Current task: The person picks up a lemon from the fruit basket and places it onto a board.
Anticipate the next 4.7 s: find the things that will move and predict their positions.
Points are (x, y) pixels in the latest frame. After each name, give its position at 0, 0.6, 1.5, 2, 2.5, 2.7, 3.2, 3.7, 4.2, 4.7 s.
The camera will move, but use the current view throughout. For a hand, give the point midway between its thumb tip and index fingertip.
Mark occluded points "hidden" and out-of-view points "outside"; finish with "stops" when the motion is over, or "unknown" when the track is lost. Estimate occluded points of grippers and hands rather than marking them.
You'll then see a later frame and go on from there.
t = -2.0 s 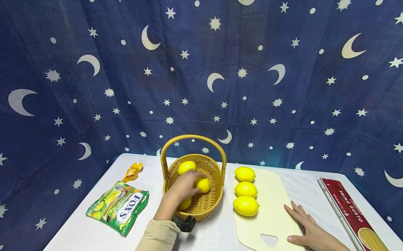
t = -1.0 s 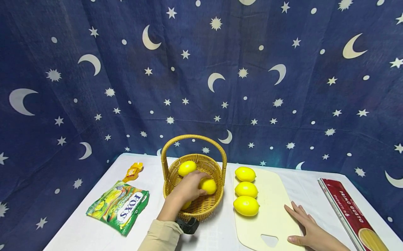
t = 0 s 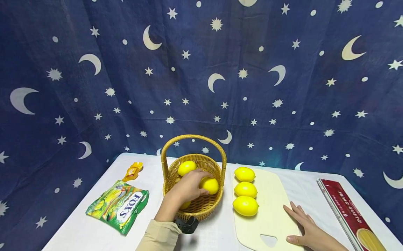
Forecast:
yellow lemon: (210, 186) (212, 186) (221, 189) (236, 191) (239, 190) (241, 190) (244, 193) (244, 194) (247, 195) (273, 212)
left hand: (213, 186) (215, 187) (226, 190) (240, 192) (244, 192) (245, 192) (249, 195) (249, 197) (252, 197) (275, 213)

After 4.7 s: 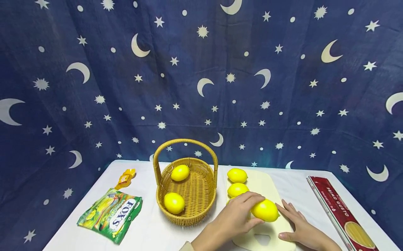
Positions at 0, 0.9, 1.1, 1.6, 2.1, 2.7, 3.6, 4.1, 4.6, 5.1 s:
left hand: (266, 211) (269, 207) (269, 209) (267, 210) (268, 211) (266, 211) (246, 188) (190, 187) (178, 202) (185, 203)

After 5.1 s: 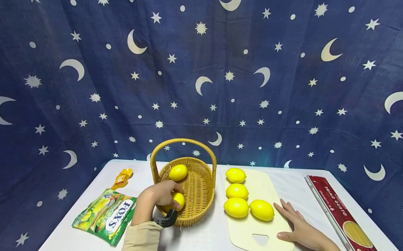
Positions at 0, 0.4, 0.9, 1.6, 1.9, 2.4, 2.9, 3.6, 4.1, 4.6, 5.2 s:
yellow lemon: (177, 201) (186, 194) (189, 193) (194, 191) (195, 191) (195, 192) (197, 192) (197, 189) (199, 186) (207, 189) (245, 183)
left hand: (183, 203) (191, 196) (193, 194) (197, 192) (196, 191) (196, 192) (198, 193) (199, 191) (201, 188) (210, 191) (247, 184)

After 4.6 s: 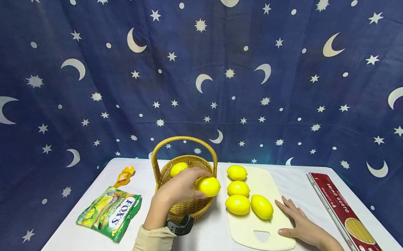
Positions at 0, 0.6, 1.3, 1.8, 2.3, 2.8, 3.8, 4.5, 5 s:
yellow lemon: (208, 186) (245, 180) (261, 181) (260, 185) (260, 187) (260, 190) stops
left hand: (211, 189) (248, 182) (264, 183) (263, 185) (262, 187) (263, 190) (261, 190) (261, 188) (269, 186)

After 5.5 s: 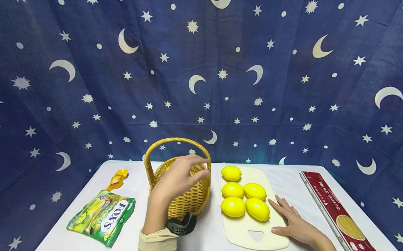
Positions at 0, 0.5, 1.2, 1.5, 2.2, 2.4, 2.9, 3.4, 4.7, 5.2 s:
yellow lemon: (175, 171) (175, 171) (177, 177) (179, 178) (182, 181) (183, 181) (182, 180) (185, 182) (185, 180) (187, 177)
left hand: (211, 168) (185, 162) (181, 174) (183, 176) (184, 177) (185, 177) (186, 176) (188, 180) (188, 180) (190, 178)

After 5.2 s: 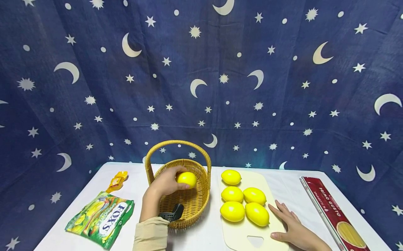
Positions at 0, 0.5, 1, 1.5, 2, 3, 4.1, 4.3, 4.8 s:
yellow lemon: (187, 180) (190, 180) (195, 185) (210, 193) (241, 186) (251, 171) (249, 179) stops
left hand: (190, 180) (193, 181) (198, 187) (213, 196) (246, 188) (255, 172) (252, 178) stops

